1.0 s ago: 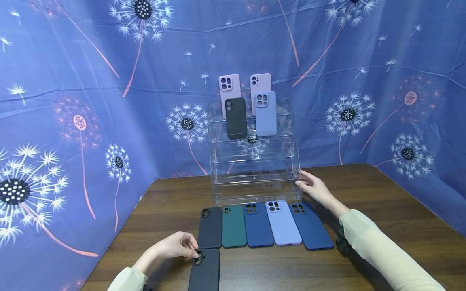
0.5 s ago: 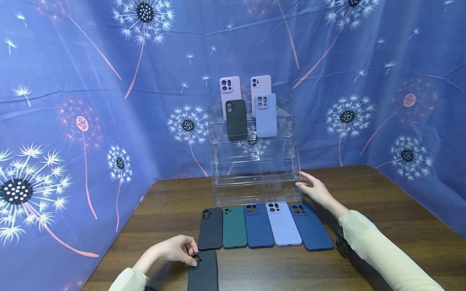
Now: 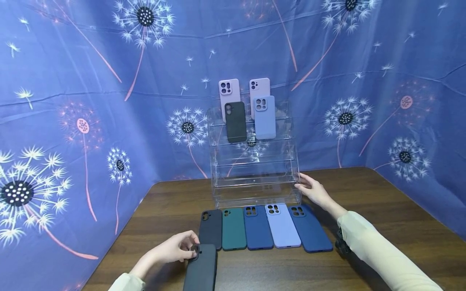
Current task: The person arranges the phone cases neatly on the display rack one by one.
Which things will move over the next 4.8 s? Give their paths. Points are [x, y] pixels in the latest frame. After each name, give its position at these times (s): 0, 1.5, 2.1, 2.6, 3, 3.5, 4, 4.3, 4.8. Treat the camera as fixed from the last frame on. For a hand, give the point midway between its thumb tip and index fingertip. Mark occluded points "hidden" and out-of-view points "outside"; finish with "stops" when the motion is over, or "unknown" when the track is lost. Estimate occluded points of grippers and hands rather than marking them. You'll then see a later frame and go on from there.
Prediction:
black phone case: [200, 270] [206, 236] [212, 217] [221, 197] [224, 182] [227, 163] [228, 147] [230, 140] [234, 138]
left hand: [200, 253] [202, 209] [208, 192] [215, 173] [217, 160] [219, 142] [221, 127] [221, 120] [225, 122]

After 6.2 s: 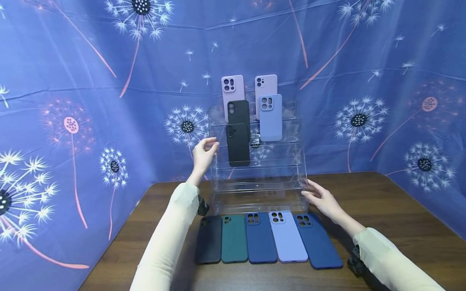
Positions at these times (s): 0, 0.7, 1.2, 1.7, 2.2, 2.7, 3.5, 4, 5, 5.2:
black phone case: [209, 239] [209, 239] [209, 239] [209, 239] [209, 239] [207, 239] [206, 238] [207, 235] [212, 216] [218, 205]
left hand: [221, 141] [204, 166] [204, 189] [207, 209] [208, 220] [208, 222] [208, 218] [209, 211] [210, 190] [214, 181]

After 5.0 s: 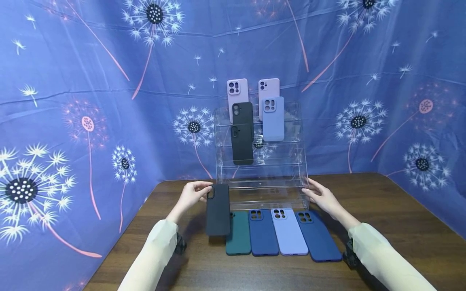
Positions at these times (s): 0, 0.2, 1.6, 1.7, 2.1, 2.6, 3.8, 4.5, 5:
black phone case: [218, 210] [224, 200] [248, 157] [250, 155] [258, 144] [265, 135] [272, 142] stops
left hand: [215, 187] [220, 178] [243, 134] [244, 132] [250, 124] [257, 116] [256, 131] [245, 148] [235, 173]

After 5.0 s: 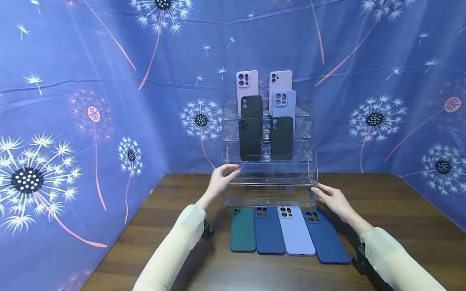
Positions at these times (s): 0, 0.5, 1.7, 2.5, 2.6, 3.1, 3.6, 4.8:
dark green phone case: [243, 229] [243, 229] [243, 234] [244, 239] [244, 239] [244, 239] [243, 231] [240, 195]
left hand: [243, 170] [241, 196] [240, 215] [240, 221] [240, 221] [239, 222] [241, 209] [234, 173]

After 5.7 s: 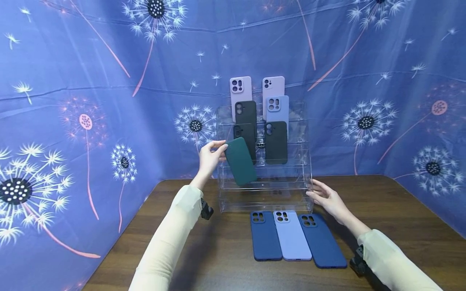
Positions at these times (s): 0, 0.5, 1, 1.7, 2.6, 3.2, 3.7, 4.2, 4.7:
navy blue phone case: [266, 235] [266, 235] [266, 235] [266, 235] [266, 235] [266, 235] [266, 236] [255, 247] [255, 249]
left hand: [230, 144] [235, 145] [238, 150] [240, 169] [257, 203] [263, 219] [260, 226] stops

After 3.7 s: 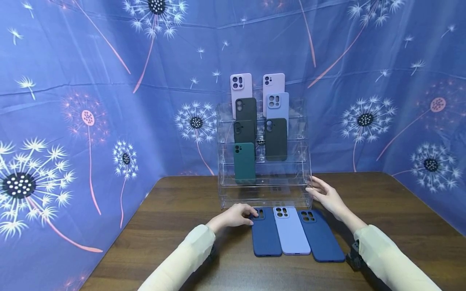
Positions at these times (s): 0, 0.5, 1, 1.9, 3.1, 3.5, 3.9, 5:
navy blue phone case: [266, 231] [255, 242] [255, 244] [254, 239] [256, 207] [262, 194] [269, 182] [280, 160]
left hand: [260, 221] [256, 219] [257, 222] [256, 212] [254, 181] [258, 170] [263, 158] [275, 139]

